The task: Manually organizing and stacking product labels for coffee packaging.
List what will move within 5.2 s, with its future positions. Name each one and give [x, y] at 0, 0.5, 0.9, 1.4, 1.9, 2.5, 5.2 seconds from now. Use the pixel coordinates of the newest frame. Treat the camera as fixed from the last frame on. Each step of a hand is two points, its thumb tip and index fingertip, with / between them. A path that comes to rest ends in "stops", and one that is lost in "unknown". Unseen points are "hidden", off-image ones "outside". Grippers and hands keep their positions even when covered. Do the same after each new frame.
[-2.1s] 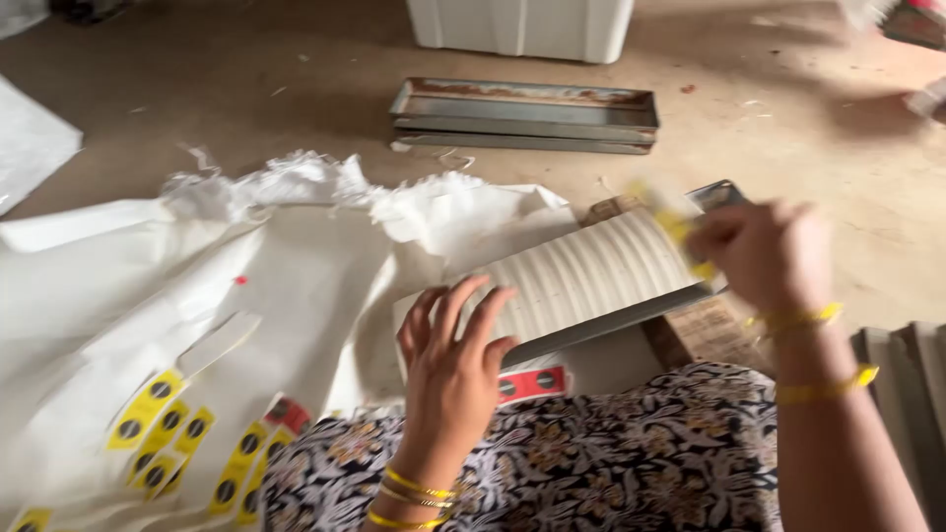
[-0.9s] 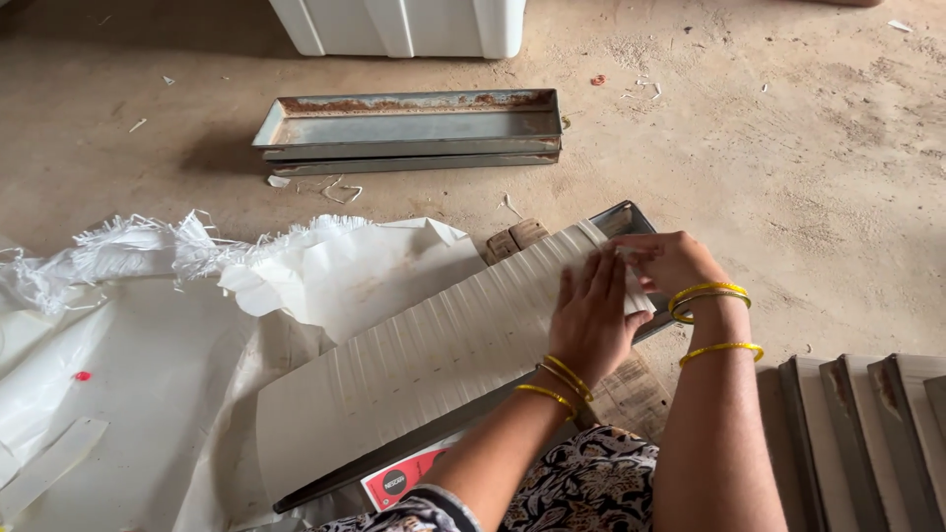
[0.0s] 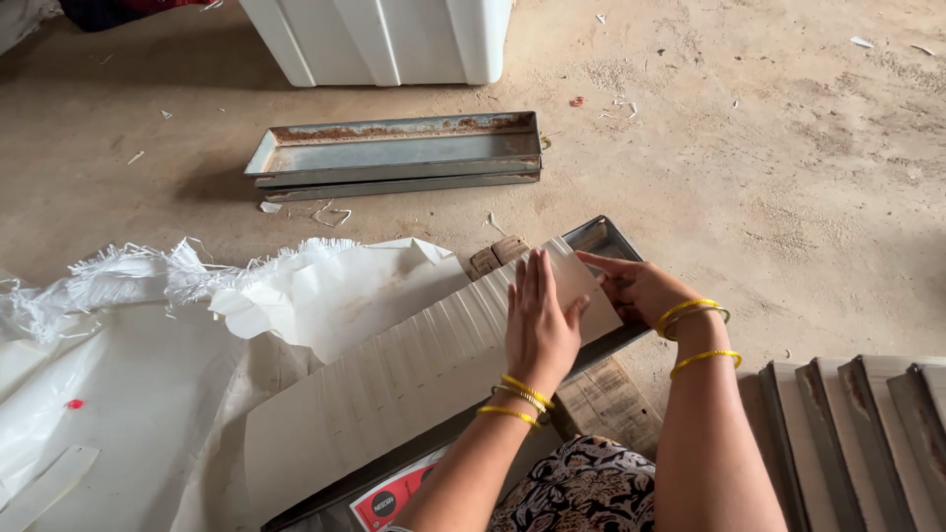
left hand: [587, 299]/[538, 253] [603, 324]/[568, 267] [594, 310]/[567, 259] [592, 292]/[548, 244] [588, 284]/[554, 241] [578, 279]/[554, 239] outside

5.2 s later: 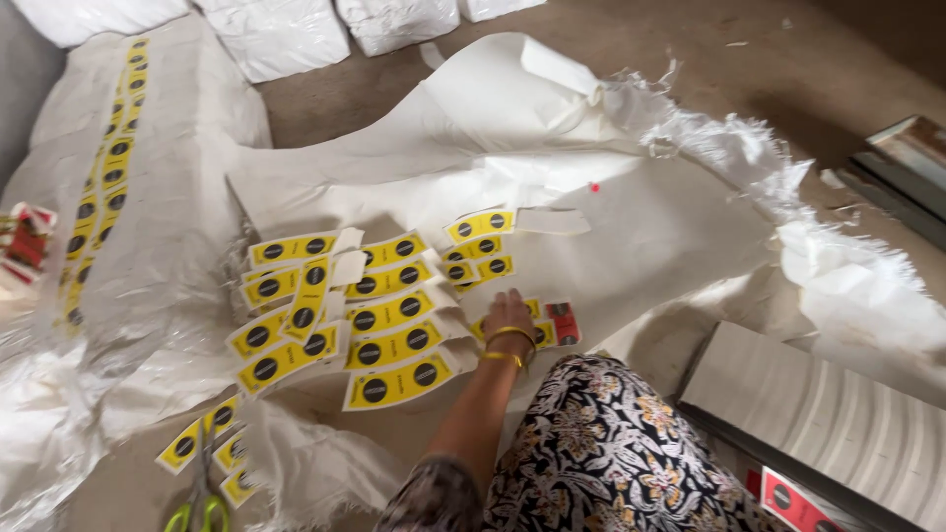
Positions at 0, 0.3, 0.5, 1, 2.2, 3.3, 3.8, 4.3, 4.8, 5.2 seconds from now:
bunch of yellow Nescafe labels: [517, 325] [510, 330] [513, 332] [509, 353] [650, 360] outside [736, 503] [718, 479] [747, 505] [729, 531]
yellow label bundle with white back: [550, 222] [550, 222] [550, 222] [550, 222] [550, 222] [550, 222] [547, 229] [582, 212] [739, 477] hidden
left hand: [522, 318]/[516, 294] [507, 342]/[494, 298] [513, 362]/[498, 305] [515, 366]/[502, 303] [628, 352]/[625, 334] [657, 450]/[658, 404] [523, 233]/[536, 209] [551, 225]/[546, 219] [683, 482]/[672, 485] [651, 416]/[627, 402]

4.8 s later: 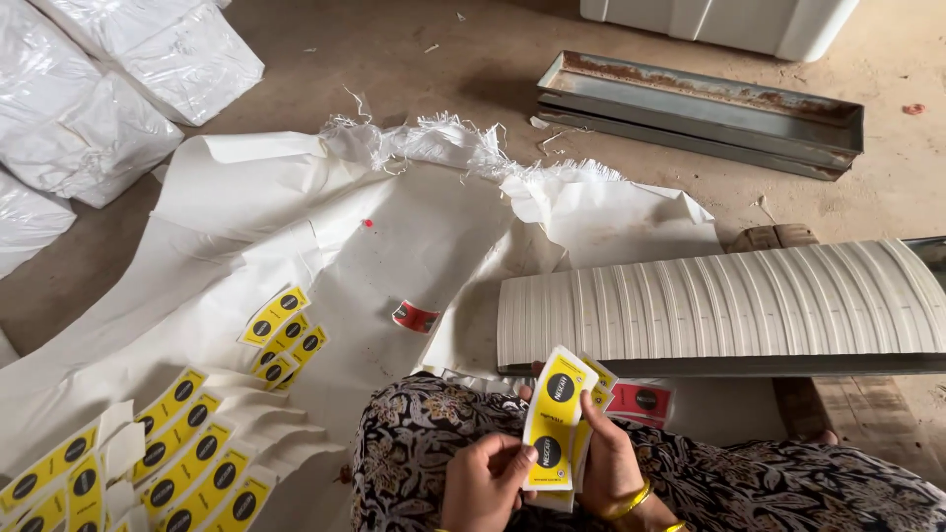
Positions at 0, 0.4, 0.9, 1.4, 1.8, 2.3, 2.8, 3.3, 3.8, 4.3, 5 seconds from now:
bunch of yellow Nescafe labels: [576, 436] [578, 465] [578, 450] [594, 457] [561, 411] [568, 422] [571, 407] [557, 404] [546, 432] [566, 425] [562, 442]
yellow Nescafe label bundle: [275, 315] [275, 315] [284, 313] [300, 292] [522, 373] hidden hidden hidden hidden hidden hidden
pair of yellow Nescafe label bundles: [290, 347] [290, 347] [290, 347] [290, 347] [290, 347] [290, 347] [301, 337] [298, 303] [498, 416] [539, 430] hidden
left hand: [532, 448]/[532, 453] [467, 416]/[448, 414] [292, 333]/[274, 312] [290, 301]/[279, 291] [508, 391]/[502, 369] [410, 333]/[408, 325] [308, 366]/[280, 317] [296, 313]/[277, 300] [518, 404]/[497, 390] [539, 378]/[535, 394] [316, 351]/[310, 316]
right hand: [586, 390]/[543, 373] [569, 443]/[542, 414] [576, 476]/[534, 451] [630, 474]/[592, 460] [597, 356]/[528, 355] [562, 402]/[535, 383] [565, 388]/[542, 372] [551, 385]/[531, 368] [568, 400]/[537, 388] [579, 379]/[533, 385] [547, 423]/[521, 408]

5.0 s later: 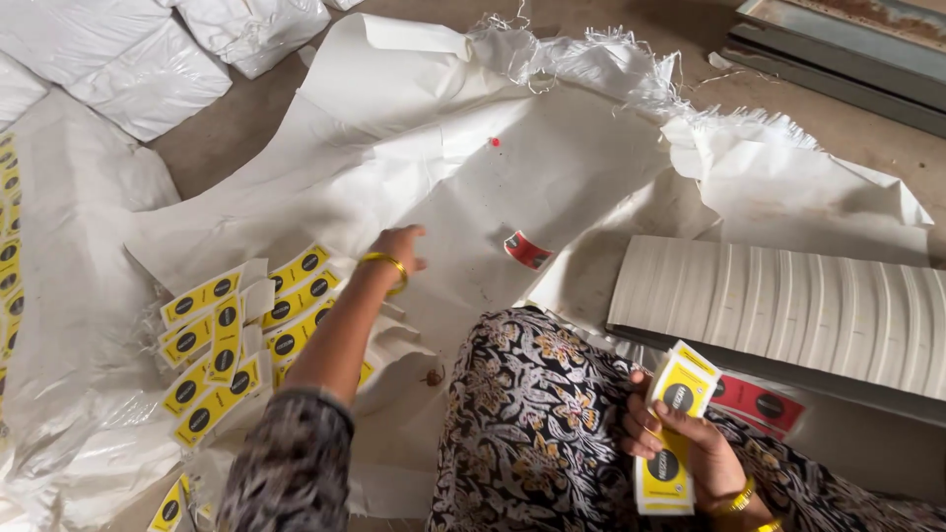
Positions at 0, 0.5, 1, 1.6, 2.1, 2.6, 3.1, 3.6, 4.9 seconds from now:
bunch of yellow Nescafe labels: [671, 432] [660, 406] [668, 397] [660, 415] [691, 444] [691, 432] [689, 395] [685, 395] [490, 421]
yellow Nescafe label bundle: hidden hidden [397, 243] [636, 333] hidden hidden hidden hidden hidden
left hand: [424, 264]/[425, 230] [388, 275]/[399, 228] [413, 224]/[413, 210] [612, 301]/[615, 276] [656, 489]/[629, 458] [396, 267]/[399, 251] [384, 264]/[390, 253] [398, 245]/[395, 227] [413, 438]/[409, 393]
right hand: [661, 407]/[631, 382] [653, 388]/[622, 366] [660, 386]/[629, 363] [695, 366]/[652, 371] [726, 423]/[680, 373] [696, 395]/[667, 376] [701, 361]/[668, 346] [695, 363]/[665, 350] [551, 442]/[532, 400]

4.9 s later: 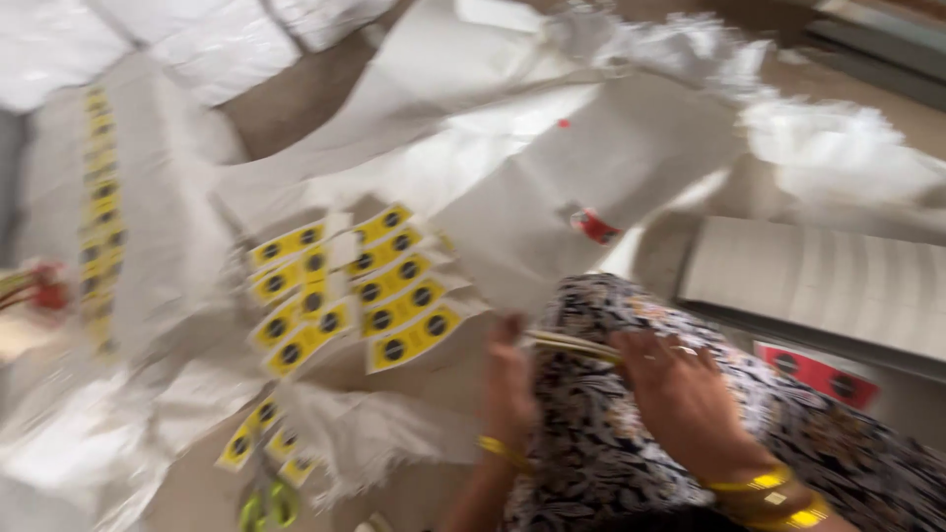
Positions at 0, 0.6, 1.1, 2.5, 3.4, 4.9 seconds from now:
bunch of yellow Nescafe labels: [579, 347] [642, 399] [650, 398] [641, 404] [584, 358] outside
left hand: [511, 355]/[505, 319] [583, 341]/[585, 329] [337, 284]/[288, 256] [600, 391]/[637, 373] [533, 368]/[534, 320] outside
right hand: [634, 370]/[616, 334] [629, 401]/[609, 397] [641, 373]/[599, 364] [618, 412]/[623, 398] [624, 376]/[616, 338] outside

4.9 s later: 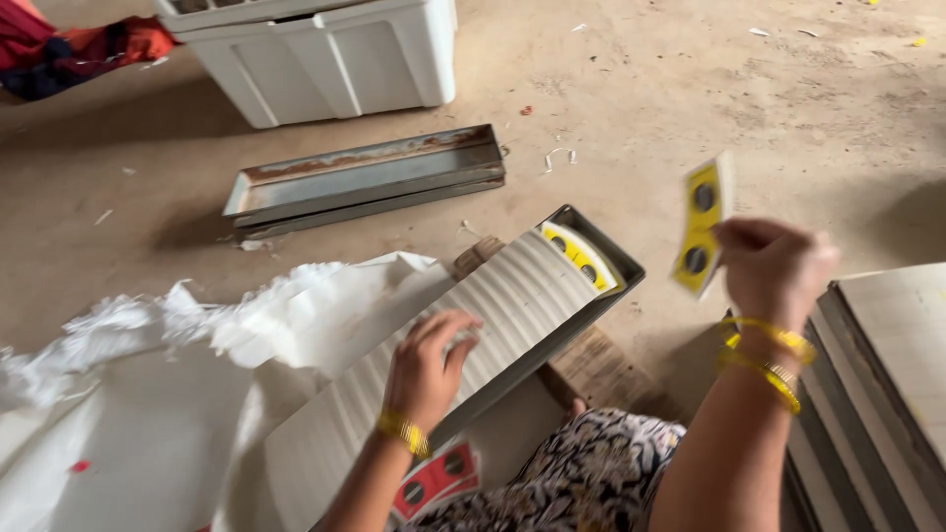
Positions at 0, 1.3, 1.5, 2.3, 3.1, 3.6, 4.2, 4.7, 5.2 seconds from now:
stack of yellow cup labels: [576, 256] [589, 277] [590, 276] [596, 279] [592, 269] [584, 277] [589, 272] [586, 275] [584, 278]
bunch of yellow Nescafe labels: [701, 226] [679, 215] [679, 217] [672, 217] [665, 215] [654, 221] [657, 218] [663, 219] [666, 219]
left hand: [473, 337]/[475, 322] [614, 278]/[617, 287] [613, 282]/[605, 287] [608, 286]/[630, 296] [585, 255]/[591, 257] [558, 234]/[559, 240] [573, 264]/[561, 249] [558, 263]/[558, 239] [558, 238]/[559, 234]
right hand: [728, 225]/[735, 219] [696, 218]/[706, 212] [696, 219]/[706, 213] [688, 221]/[697, 215] [684, 219]/[692, 211] [673, 225]/[680, 217] [675, 222]/[685, 214] [680, 222]/[688, 215] [683, 223]/[692, 217]

